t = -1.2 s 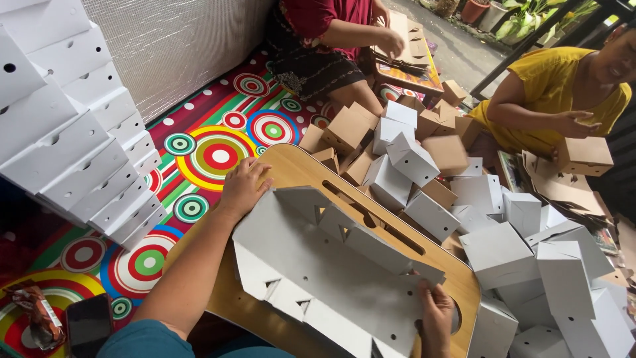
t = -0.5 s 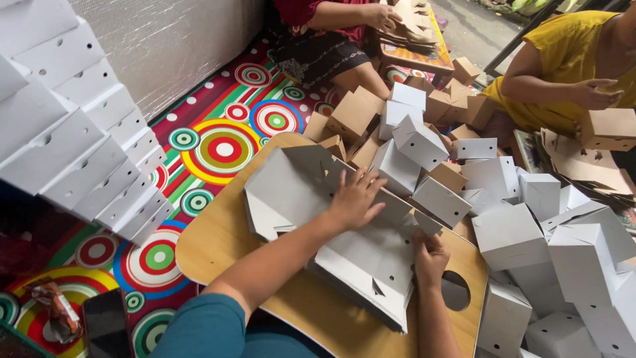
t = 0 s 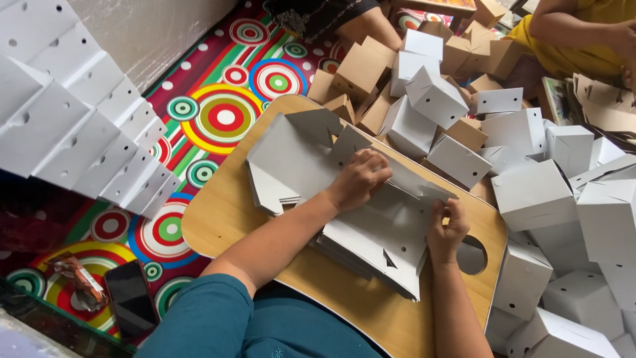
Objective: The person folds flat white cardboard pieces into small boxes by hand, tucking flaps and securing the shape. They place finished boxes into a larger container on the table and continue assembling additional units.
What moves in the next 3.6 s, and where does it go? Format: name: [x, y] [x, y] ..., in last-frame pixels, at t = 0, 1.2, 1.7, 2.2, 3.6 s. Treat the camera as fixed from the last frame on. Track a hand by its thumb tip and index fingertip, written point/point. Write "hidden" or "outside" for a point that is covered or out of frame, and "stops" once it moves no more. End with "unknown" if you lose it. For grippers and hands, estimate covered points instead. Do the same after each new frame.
white cardboard box blank: [340, 199] [337, 193] [339, 184] [351, 171] [348, 181]
left hand: [386, 178]/[385, 177] [383, 180]/[388, 174] [363, 241]/[365, 220] [360, 194]/[361, 197] [381, 221]/[379, 222]
right hand: [441, 201]/[439, 204] [393, 235]/[396, 207] [401, 236]/[400, 242] [442, 224]/[438, 231] [389, 232]/[395, 234]

